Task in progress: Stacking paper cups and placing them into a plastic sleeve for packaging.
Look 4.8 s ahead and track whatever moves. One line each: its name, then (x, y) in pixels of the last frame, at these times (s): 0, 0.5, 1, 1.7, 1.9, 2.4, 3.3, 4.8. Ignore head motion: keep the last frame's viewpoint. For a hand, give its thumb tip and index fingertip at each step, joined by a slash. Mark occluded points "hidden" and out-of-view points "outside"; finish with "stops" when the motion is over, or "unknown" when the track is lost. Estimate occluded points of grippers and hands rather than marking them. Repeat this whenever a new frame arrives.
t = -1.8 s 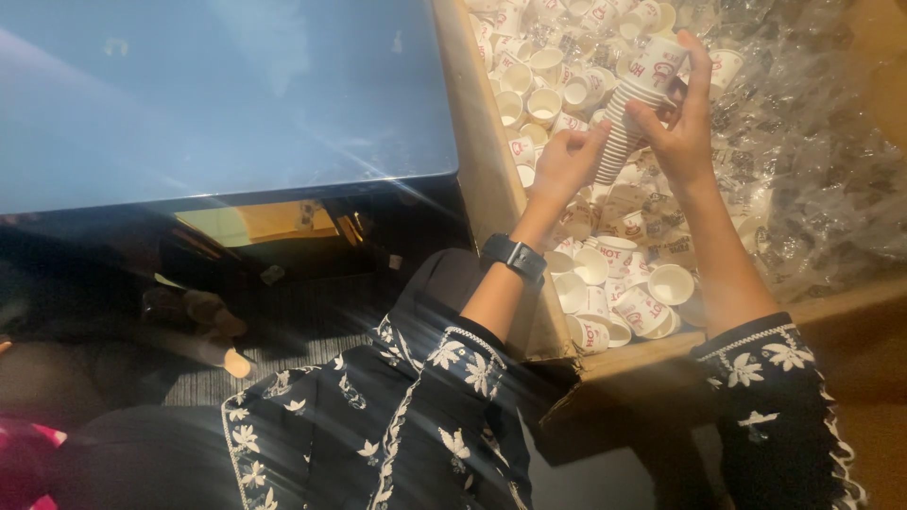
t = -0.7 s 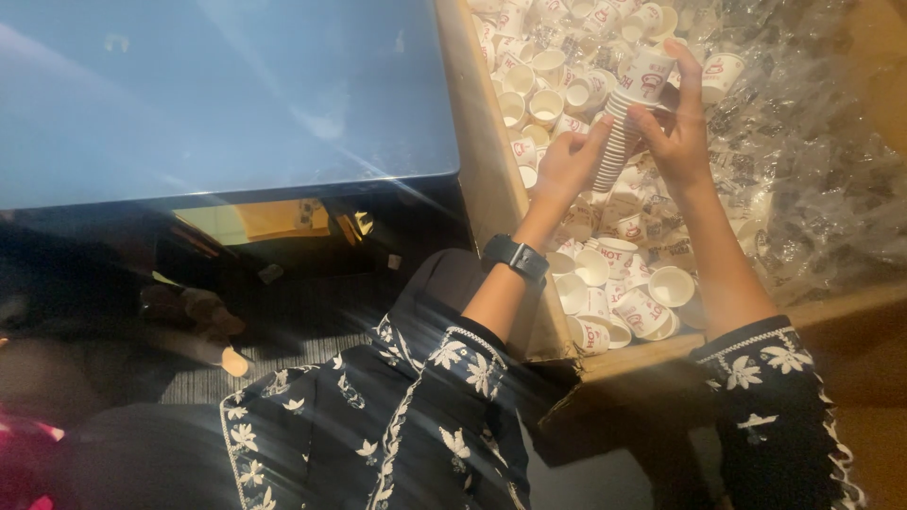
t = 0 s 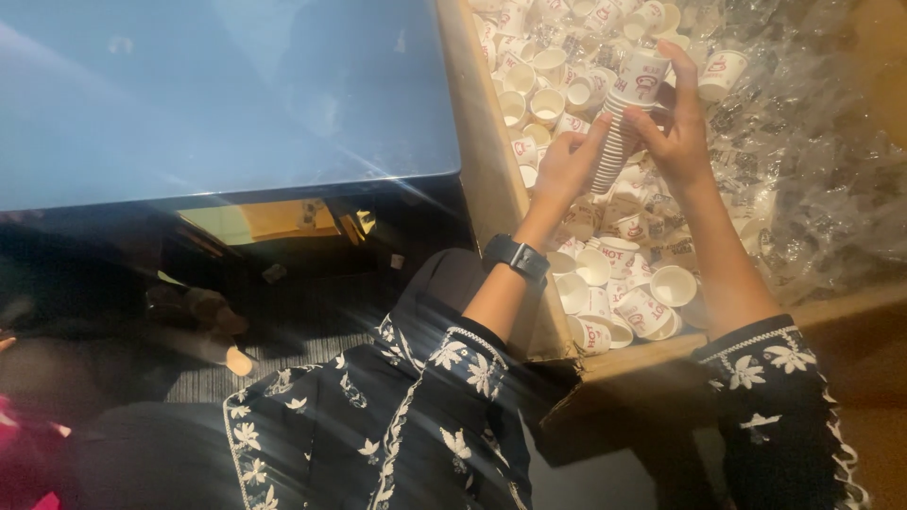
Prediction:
tall stack of paper cups: (625, 122) (623, 123) (613, 122) (615, 125) (609, 124) (603, 118) (281, 106) (257, 100)
clear plastic sleeve: hidden hidden hidden hidden hidden hidden (737, 70) (215, 146)
white paper cup with red print: hidden hidden hidden hidden (645, 96) (702, 84) hidden hidden
left hand: (607, 117)/(597, 151) (610, 116)/(597, 148) (626, 133)/(621, 110) (632, 157)/(604, 104) (631, 146)/(605, 99) (627, 137)/(595, 101) (304, 124)/(268, 91) (207, 119)/(235, 101)
right hand: (624, 112)/(663, 51) (625, 114)/(660, 56) (650, 102)/(663, 74) (639, 110)/(658, 83) (632, 112)/(650, 85) (693, 83)/(711, 67) (775, 98)/(754, 73) (276, 75)/(259, 115)

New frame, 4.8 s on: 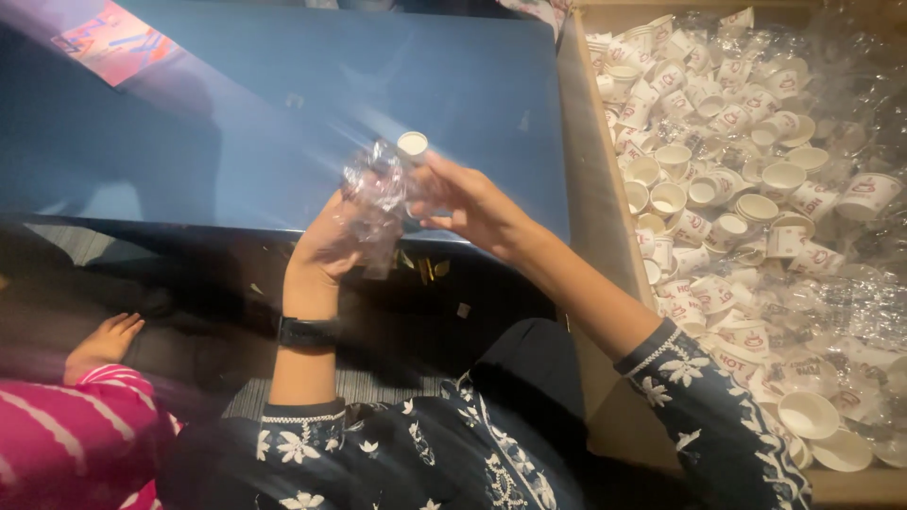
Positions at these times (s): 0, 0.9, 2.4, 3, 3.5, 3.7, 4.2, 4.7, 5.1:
tall stack of paper cups: (414, 173) (394, 178) (431, 141) (469, 197) (472, 217) (471, 226) (490, 200) (496, 207) (500, 195)
clear plastic sleeve: (374, 201) (396, 146) (436, 131) (465, 184) (474, 204) (472, 212) (490, 197) (495, 207) (500, 195)
left hand: (374, 182)/(393, 170) (369, 163)/(366, 173) (310, 162)/(269, 110) (490, 220)/(465, 179) (464, 171)/(487, 167) (458, 172)/(470, 168) (485, 165)/(484, 162) (447, 173)/(450, 159) (500, 210)/(505, 184)
right hand: (431, 158)/(411, 183) (410, 156)/(411, 164) (467, 66)/(472, 54) (480, 141)/(482, 127) (498, 160)/(502, 137) (468, 238)/(479, 168) (485, 217)/(500, 157) (493, 215)/(499, 188) (501, 211)/(519, 170)

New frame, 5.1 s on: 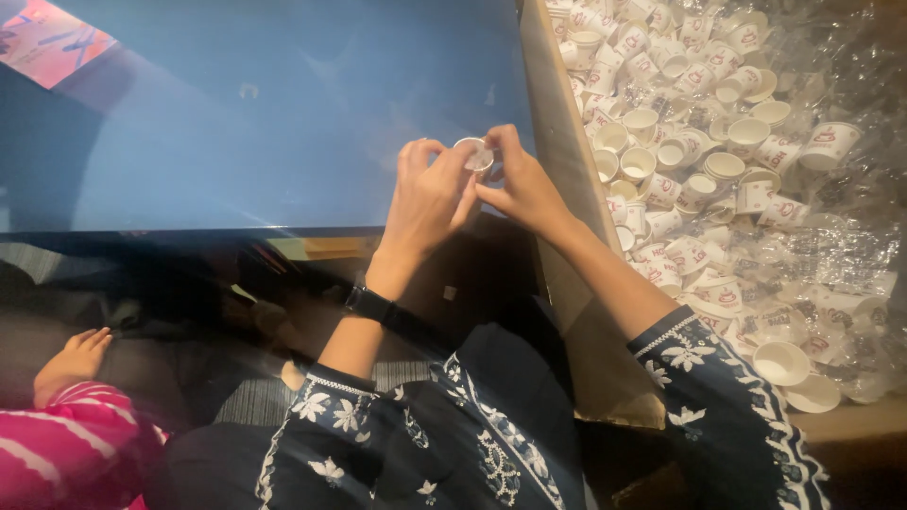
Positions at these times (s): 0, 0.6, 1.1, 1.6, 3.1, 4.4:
tall stack of paper cups: (472, 167) (472, 158) (406, 149) (415, 139) stops
clear plastic sleeve: (472, 167) (472, 158) (406, 149) (415, 139) stops
short stack of paper cups: hidden hidden hidden hidden (648, 210) (649, 175)
few nested paper cups: hidden hidden hidden hidden (690, 175) (703, 161)
left hand: (473, 182)/(475, 155) (427, 173)/(416, 137) (438, 166)/(414, 150) (450, 189)/(395, 148) (653, 228)/(641, 204) (651, 201)/(629, 167)
right hand: (474, 184)/(489, 139) (524, 135)/(503, 144) (477, 164)/(479, 151) (638, 177)/(627, 162) (683, 173)/(705, 151) (686, 169)/(721, 141)

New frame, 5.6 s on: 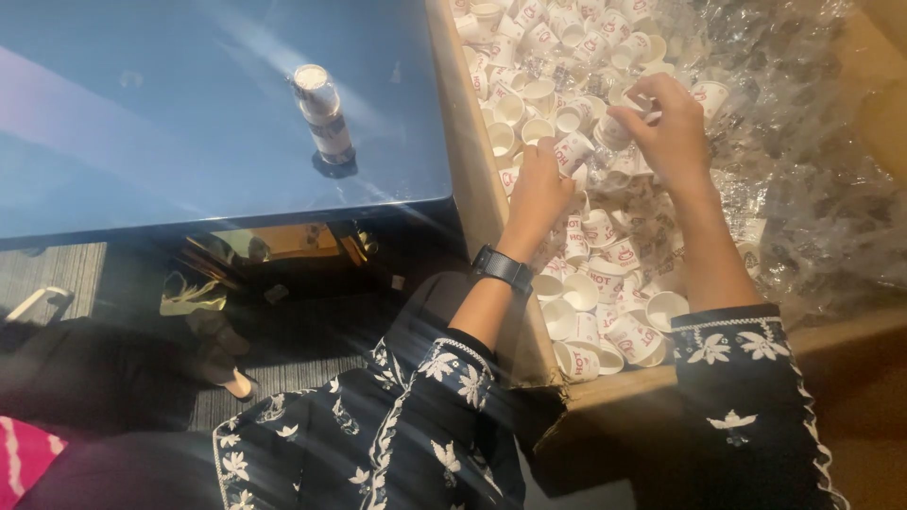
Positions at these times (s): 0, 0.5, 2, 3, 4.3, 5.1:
short stack of paper cups: (570, 153) (566, 146) (567, 149) (561, 139) (554, 136) (570, 149)
few nested paper cups: (624, 122) (626, 102) (626, 99) hidden hidden hidden
left hand: (566, 181)/(553, 145) (561, 174)/(548, 137) (584, 157)/(555, 134) (575, 155)/(542, 130) (566, 153)/(534, 116) (580, 168)/(545, 140)
right hand: (611, 110)/(633, 93) (611, 94)/(631, 78) (636, 93)/(639, 74) (578, 165)/(583, 130) (568, 156)/(560, 148) (644, 74)/(658, 65)

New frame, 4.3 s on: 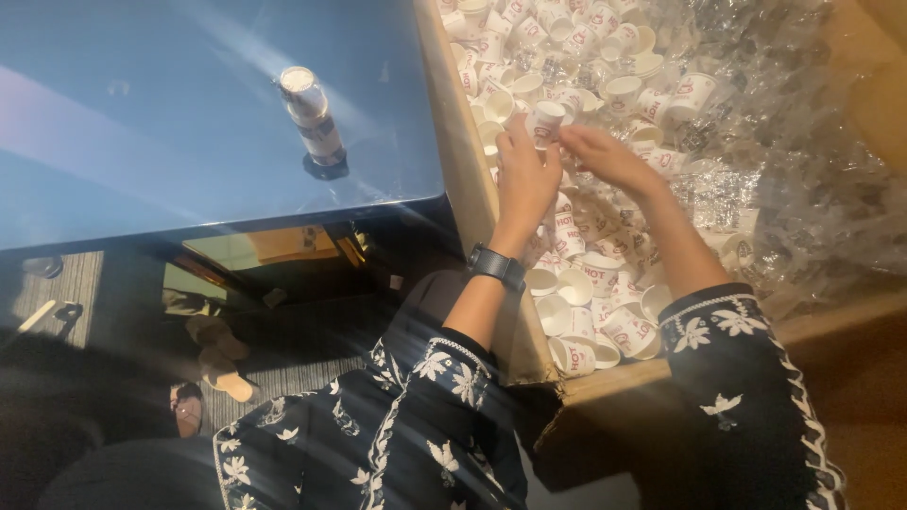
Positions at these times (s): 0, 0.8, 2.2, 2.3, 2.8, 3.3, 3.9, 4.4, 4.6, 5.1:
short stack of paper cups: (546, 130) (562, 142) (560, 137) (556, 125) (545, 119) (559, 131) (562, 139) (565, 135) (562, 137) (557, 134)
white paper cup with red print: hidden hidden hidden hidden (574, 146) (632, 86) (572, 116) hidden hidden hidden
white paper cup with red print: hidden hidden hidden hidden hidden hidden hidden hidden (609, 117) (563, 114)
left hand: (558, 148)/(525, 110) (573, 162)/(537, 135) (574, 164)/(542, 128) (573, 150)/(541, 114) (562, 137)/(525, 105) (570, 154)/(537, 119) (566, 168)/(549, 117) (578, 157)/(548, 117) (573, 159)/(546, 119) (575, 149)/(539, 108)
right hand: (561, 150)/(553, 143) (634, 65)/(648, 55) (564, 133)/(556, 98) (578, 112)/(562, 87) (559, 163)/(569, 135) (630, 90)/(628, 70) (565, 119)/(561, 107) (565, 193)/(569, 181) (602, 113)/(601, 94) (574, 118)/(567, 99)

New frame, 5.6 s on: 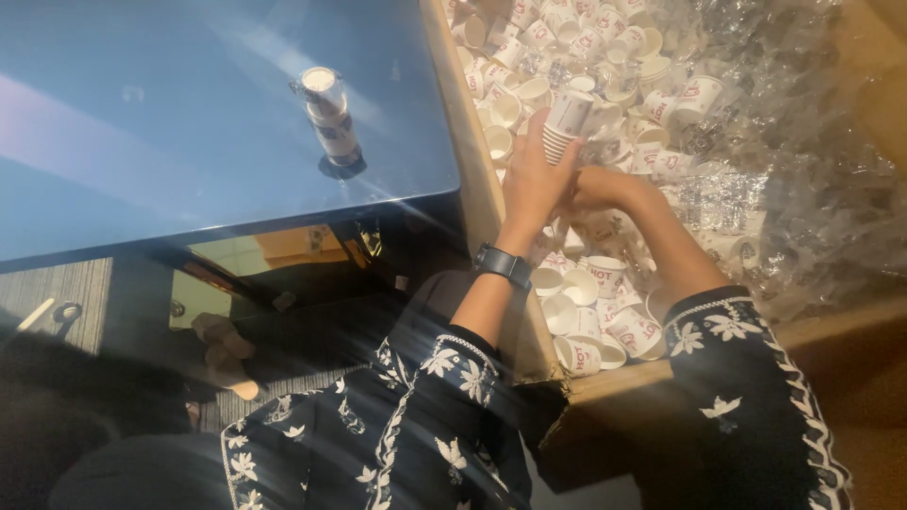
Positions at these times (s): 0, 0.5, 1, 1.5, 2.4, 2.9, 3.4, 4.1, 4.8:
short stack of paper cups: (564, 127) (572, 135) (577, 146) (589, 171) (568, 134) (571, 137) stops
white paper cup with red print: hidden (647, 93) (616, 146) (601, 171) hidden hidden hidden hidden hidden
left hand: (579, 140)/(543, 107) (584, 153)/(555, 116) (586, 170)/(565, 129) (607, 194)/(590, 136) (586, 147)/(557, 120) (586, 150)/(558, 123) (588, 158)/(561, 126) (584, 154)/(549, 121) (588, 157)/(557, 125)
right hand: (574, 211)/(564, 210) (655, 84)/(640, 87) (661, 82)/(617, 103) (618, 97)/(584, 124) (579, 191)/(565, 175) (579, 173)/(566, 166) (608, 98)/(586, 123) (583, 177)/(591, 163) (663, 68)/(658, 69)

